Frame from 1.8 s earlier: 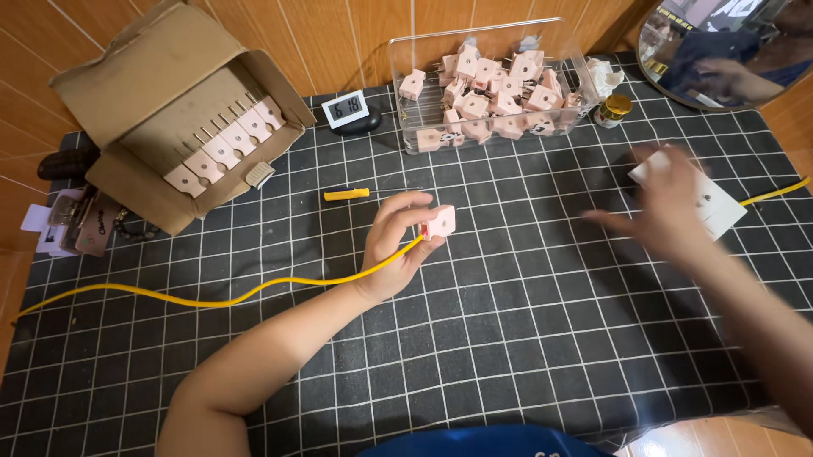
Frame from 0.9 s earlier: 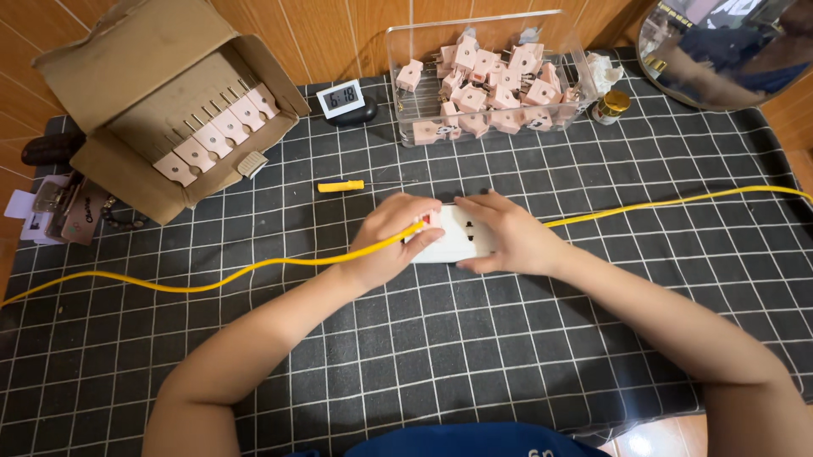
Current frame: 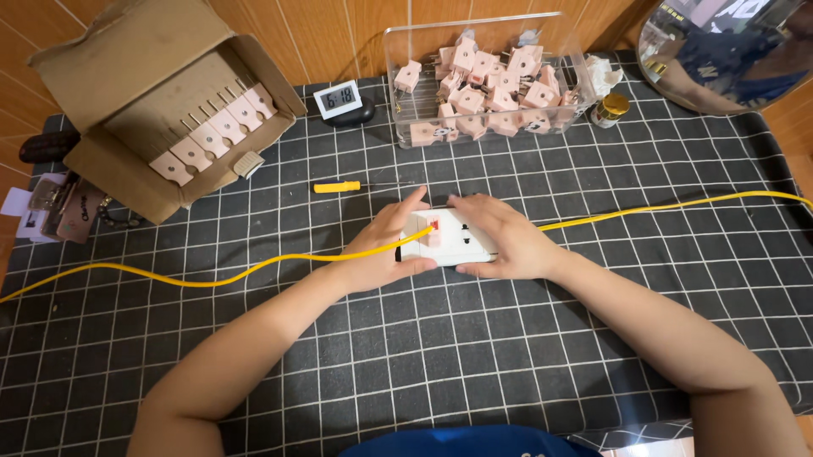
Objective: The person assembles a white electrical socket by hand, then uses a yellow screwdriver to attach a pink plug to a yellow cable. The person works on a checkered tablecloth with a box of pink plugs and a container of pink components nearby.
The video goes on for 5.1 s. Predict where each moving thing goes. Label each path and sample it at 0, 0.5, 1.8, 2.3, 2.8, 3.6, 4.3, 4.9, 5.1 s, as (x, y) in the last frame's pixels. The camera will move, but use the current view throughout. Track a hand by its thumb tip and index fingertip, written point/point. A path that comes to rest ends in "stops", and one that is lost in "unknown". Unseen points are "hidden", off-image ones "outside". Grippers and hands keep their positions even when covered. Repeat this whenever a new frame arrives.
left hand: (436, 264)/(423, 191) (433, 268)/(429, 196) (433, 268)/(436, 206) (433, 267)/(436, 205) (432, 267)/(437, 208) (433, 266)/(436, 205) (436, 267)/(436, 195) (432, 266)/(428, 192) (432, 267)/(436, 205)

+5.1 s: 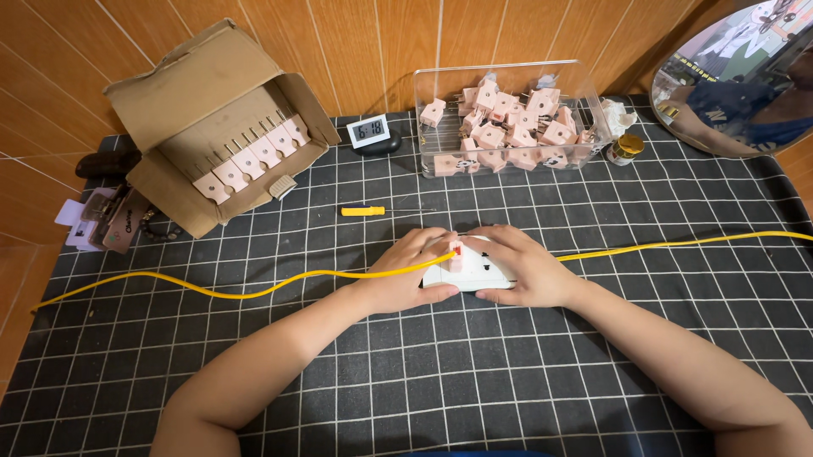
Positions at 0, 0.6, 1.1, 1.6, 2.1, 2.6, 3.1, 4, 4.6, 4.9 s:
left hand: (453, 293)/(458, 233) (456, 291)/(456, 222) (452, 291)/(451, 223) (452, 292)/(450, 222) (452, 292)/(450, 222) (454, 292)/(447, 218) (455, 292)/(452, 224) (454, 292)/(451, 221) (453, 292)/(449, 221) (456, 292)/(457, 223)
right hand: (477, 294)/(464, 237) (476, 294)/(461, 239) (478, 295)/(468, 228) (477, 295)/(470, 226) (478, 295)/(473, 222) (478, 295)/(478, 215) (478, 296)/(472, 223) (478, 297)/(471, 226) (478, 295)/(475, 218) (477, 294)/(464, 236)

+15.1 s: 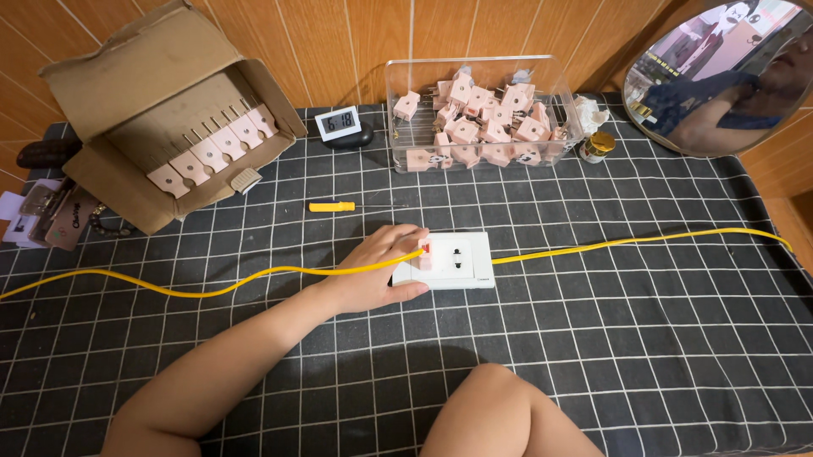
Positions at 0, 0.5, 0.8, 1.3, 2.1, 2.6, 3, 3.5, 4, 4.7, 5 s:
pink plug with yellow cable: (424, 254) (424, 254) (424, 254) (424, 254) (424, 254) (424, 254) (428, 256) (460, 250) (465, 255) stops
left hand: (423, 289)/(428, 230) (423, 289)/(429, 225) (423, 288)/(429, 230) (422, 287)/(431, 225) (425, 288)/(428, 223) (426, 293)/(430, 232) (431, 280)/(435, 235) (466, 261)/(464, 242) (440, 284)/(444, 237) (425, 295)/(432, 233) (426, 295)/(432, 232)

